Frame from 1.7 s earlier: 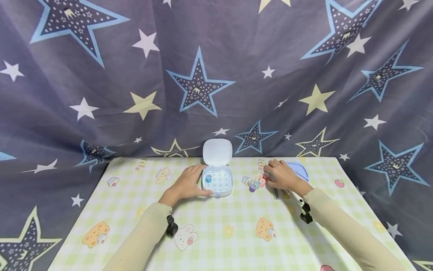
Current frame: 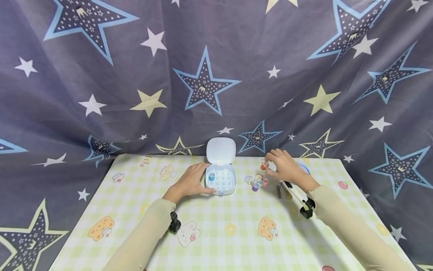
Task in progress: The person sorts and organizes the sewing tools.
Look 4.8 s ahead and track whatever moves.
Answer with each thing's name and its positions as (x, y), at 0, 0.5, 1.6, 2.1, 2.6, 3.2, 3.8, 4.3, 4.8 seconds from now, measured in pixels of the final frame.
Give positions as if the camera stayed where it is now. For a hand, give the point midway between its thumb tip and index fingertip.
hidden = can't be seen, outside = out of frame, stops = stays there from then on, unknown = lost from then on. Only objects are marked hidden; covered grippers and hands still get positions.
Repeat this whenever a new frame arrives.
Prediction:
orange-red thread spool: (263, 167) (242, 169) (218, 176) stops
right hand: (260, 165) (239, 166) (214, 173) (214, 175) (214, 175) (213, 175) (221, 166) (253, 162) (261, 173)

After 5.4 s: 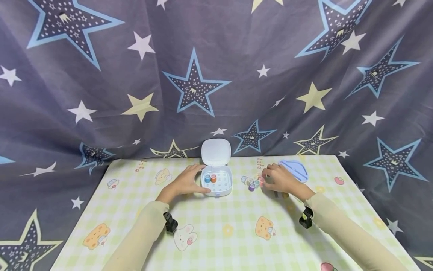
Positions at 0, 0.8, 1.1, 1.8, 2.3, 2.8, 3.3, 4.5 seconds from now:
pink thread spool: (262, 181) (262, 184) (262, 185) (264, 186) (257, 174) (238, 171) (224, 174) (219, 176)
right hand: (257, 180) (257, 182) (257, 183) (261, 184) (252, 173) (234, 171) (219, 172) (212, 175)

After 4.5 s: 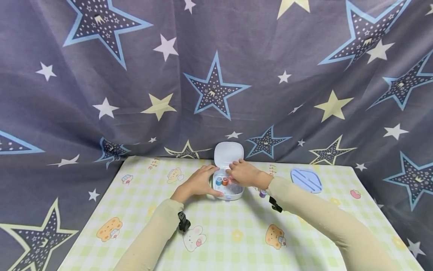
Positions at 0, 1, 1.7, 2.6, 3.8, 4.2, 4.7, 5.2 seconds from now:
peach thread spool: hidden hidden hidden (271, 181) (275, 186) (276, 183) (250, 173) (241, 176)
right hand: (224, 178) (224, 179) (231, 171) (265, 177) (271, 185) (273, 180) (248, 169) (239, 174)

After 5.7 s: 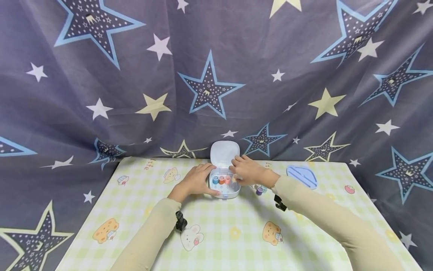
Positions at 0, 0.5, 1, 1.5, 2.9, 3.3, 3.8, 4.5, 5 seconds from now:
right hand: (230, 175) (228, 176) (227, 177) (227, 177) (262, 184) (261, 180) (260, 180) (261, 182) (264, 182)

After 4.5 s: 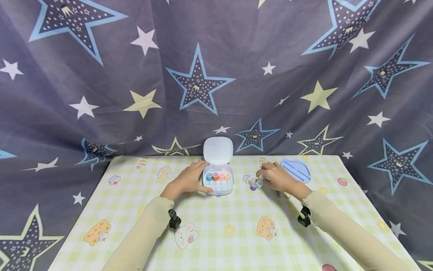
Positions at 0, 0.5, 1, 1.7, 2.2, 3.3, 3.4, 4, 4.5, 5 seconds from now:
yellow thread spool: (260, 178) (262, 179) (264, 179) (246, 172) (225, 174) (211, 179) (211, 180) stops
right hand: (254, 178) (258, 178) (260, 175) (241, 170) (222, 170) (206, 178) (206, 178) (206, 181) stops

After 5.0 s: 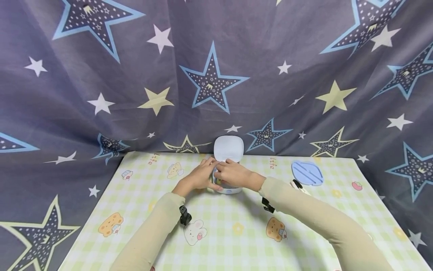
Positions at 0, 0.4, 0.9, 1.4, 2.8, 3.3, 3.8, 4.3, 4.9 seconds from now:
right hand: (214, 180) (213, 180) (213, 179) (218, 172) (265, 181) stops

